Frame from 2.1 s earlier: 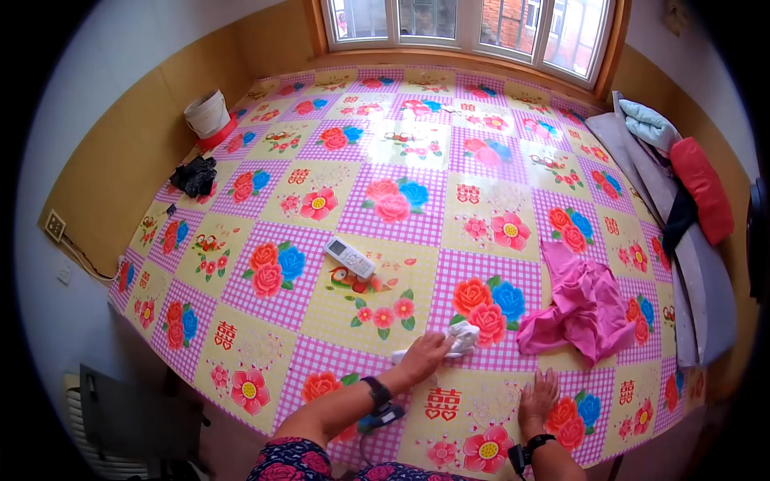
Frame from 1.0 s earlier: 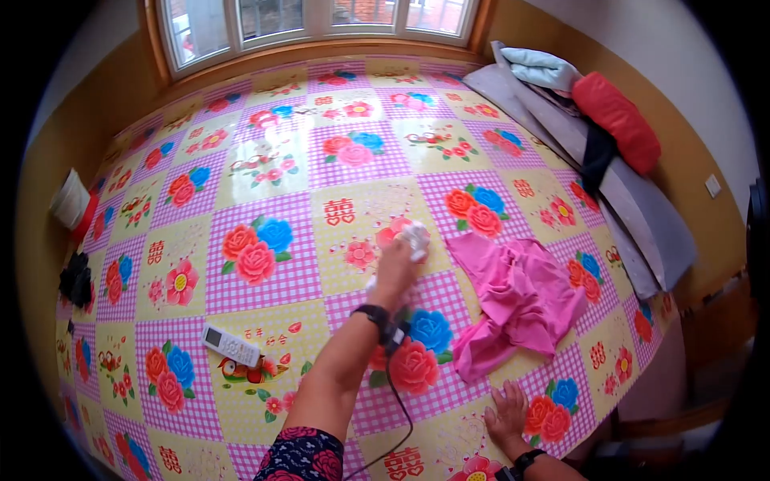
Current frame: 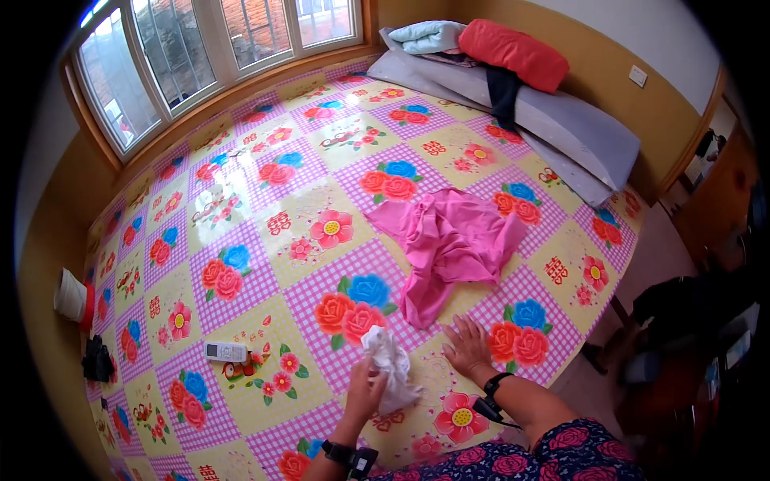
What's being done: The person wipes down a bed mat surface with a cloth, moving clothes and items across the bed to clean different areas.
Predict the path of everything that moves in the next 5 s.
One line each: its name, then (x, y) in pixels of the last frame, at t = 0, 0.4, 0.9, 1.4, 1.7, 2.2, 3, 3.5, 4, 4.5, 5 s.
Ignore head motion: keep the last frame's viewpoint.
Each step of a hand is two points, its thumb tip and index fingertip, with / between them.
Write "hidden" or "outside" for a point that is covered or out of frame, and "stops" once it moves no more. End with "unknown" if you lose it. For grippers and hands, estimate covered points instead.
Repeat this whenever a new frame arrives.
white wiping cloth: (389, 364) (389, 366) (396, 362) (461, 316) (489, 293) (559, 251) (545, 251) (527, 192) (531, 144) (404, 187) (521, 138)
left hand: (381, 378)/(364, 360) (323, 395)/(302, 386) (321, 394)/(301, 385) (321, 396)/(301, 386) (320, 395)/(300, 386) (318, 396)/(298, 387) (475, 279)/(460, 270) (479, 276)/(465, 269) (478, 279)/(464, 271) stops
right hand: (446, 347)/(447, 327) (445, 347)/(446, 326) (406, 355)/(400, 347) (483, 329)/(477, 322) (506, 309)/(503, 302) (555, 272)/(557, 260) (562, 264)/(558, 256) (537, 207)/(532, 199) (530, 150)/(527, 148) (428, 183)/(419, 182) (524, 150)/(518, 145)

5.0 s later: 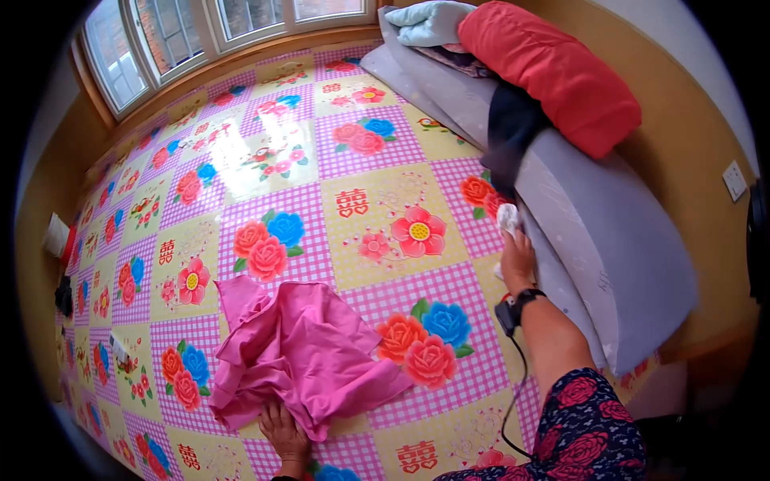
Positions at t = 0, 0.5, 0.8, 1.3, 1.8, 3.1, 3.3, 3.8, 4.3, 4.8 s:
white wiping cloth: (509, 220) (552, 353) (556, 368) (556, 367) (547, 380) (655, 348) (638, 371) (543, 466) (531, 474) outside
left hand: (296, 422)/(281, 404) (294, 416)/(281, 402) (293, 414)/(281, 401) (308, 426)/(291, 411) (479, 401)/(469, 386) (478, 396)/(470, 380) (478, 395)/(468, 380) (444, 455)/(439, 442) outside outside
right hand: (501, 245)/(496, 232) (550, 379)/(546, 367) (543, 395)/(549, 381) (542, 393)/(548, 379) (553, 403)/(550, 395) (654, 363)/(653, 357) (640, 385)/(639, 378) (543, 478)/(542, 468) outside/(522, 473) outside

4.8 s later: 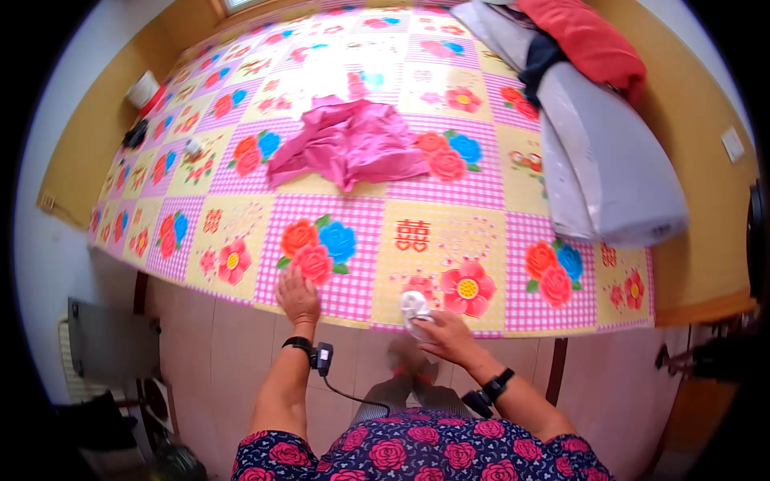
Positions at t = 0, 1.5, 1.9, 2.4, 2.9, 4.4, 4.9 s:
white wiping cloth: (415, 309) (193, 274) (156, 267) (137, 257) (125, 252) (105, 212) (104, 208)
left hand: (308, 281)/(296, 266) (226, 420)/(228, 422) (196, 399)/(200, 399) (202, 412)/(206, 415) (157, 383)/(161, 383) (104, 216)/(104, 211) (107, 213)/(105, 209)
right hand: (423, 347)/(417, 320) (203, 293)/(189, 280) (164, 282)/(154, 272) (144, 276)/(135, 259) (130, 268)/(123, 254) (131, 213)/(132, 206) (130, 213)/(131, 206)

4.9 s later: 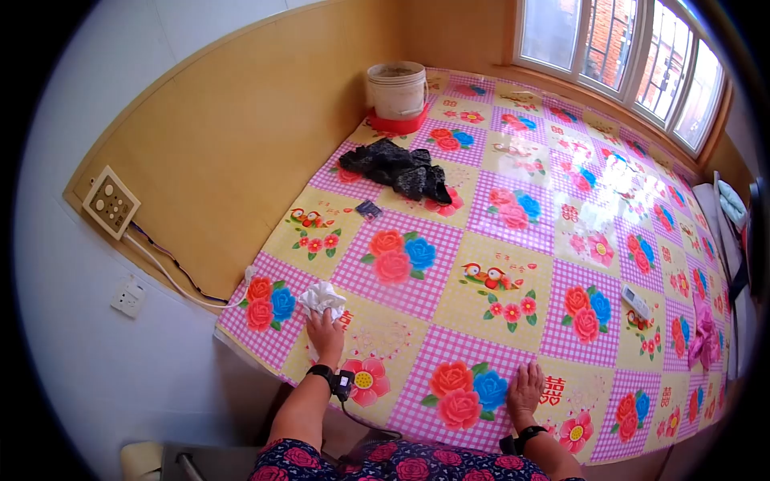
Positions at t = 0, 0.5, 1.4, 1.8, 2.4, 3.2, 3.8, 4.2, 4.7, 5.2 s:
white wiping cloth: (321, 302) (295, 240) (429, 185) (509, 204) (477, 196) (417, 196) (542, 231) (523, 204) (530, 220) (511, 306)
left hand: (337, 320)/(328, 308) (297, 254)/(296, 245) (423, 204)/(427, 198) (506, 221)/(507, 221) (471, 215)/(474, 211) (426, 219)/(427, 207) (528, 241)/(532, 235) (522, 218)/(526, 217) (520, 232)/(525, 232) (490, 317)/(502, 316)
right hand: (517, 379)/(524, 367) (522, 355)/(534, 350) stops

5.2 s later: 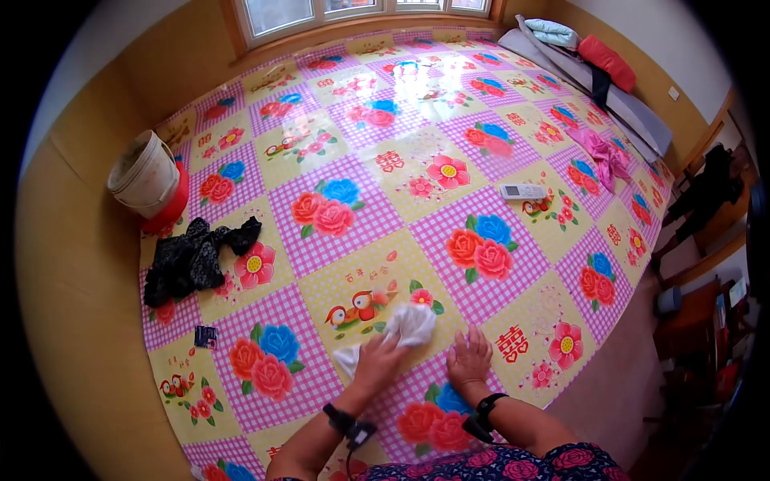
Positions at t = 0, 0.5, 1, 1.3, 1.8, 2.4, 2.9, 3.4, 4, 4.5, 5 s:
white wiping cloth: (407, 326) (334, 337) (332, 337) (333, 337) (332, 337) (330, 338) (352, 285) (414, 188) (453, 150) (443, 134) (439, 137)
left hand: (396, 354)/(406, 343) (355, 369)/(345, 354) (354, 370)/(345, 355) (355, 369)/(346, 356) (355, 372)/(345, 358) (355, 372)/(343, 359) (375, 310)/(367, 297) (416, 212)/(415, 204) (456, 170)/(456, 158) (448, 153)/(447, 141) (447, 158)/(446, 144)
right hand: (452, 352)/(460, 332) (453, 351)/(460, 333) (554, 303)/(560, 289) (583, 292)/(591, 283) (580, 292)/(590, 283) (579, 296)/(590, 284) (580, 294)/(592, 282) (581, 291)/(591, 279) (581, 292)/(591, 279) (581, 290)/(590, 276) (511, 200)/(513, 193)

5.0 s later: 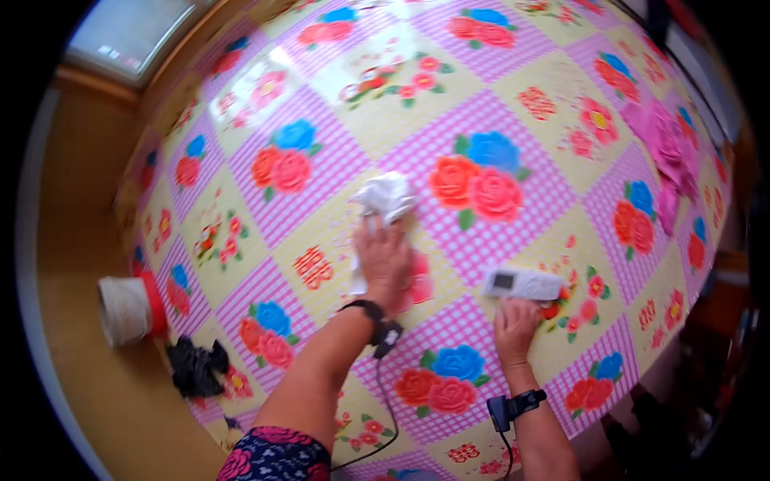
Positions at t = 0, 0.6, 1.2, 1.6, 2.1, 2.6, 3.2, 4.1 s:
white wiping cloth: (384, 200) (354, 233) (242, 353) (234, 358) (199, 406) (172, 372) (197, 383) (227, 416)
black patterned garment: (197, 367) (197, 367) (197, 367) (197, 367) (197, 367) (203, 358) (229, 371) (257, 389)
small dark packet: (232, 423) (232, 423) (232, 423) (232, 423) (221, 437) stops
left hand: (399, 241)/(395, 214) (351, 266)/(352, 255) (253, 380)/(252, 365) (242, 381)/(243, 373) (209, 419)/(206, 412) (183, 382)/(179, 375) (202, 390)/(199, 387) (215, 396)/(218, 391)
right hand: (496, 318)/(503, 303) (451, 305)/(468, 290) (463, 302)/(477, 285) (319, 348)/(325, 330) (198, 383)/(182, 372) (211, 380)/(200, 373) (241, 412)/(238, 405) (273, 453)/(276, 440)

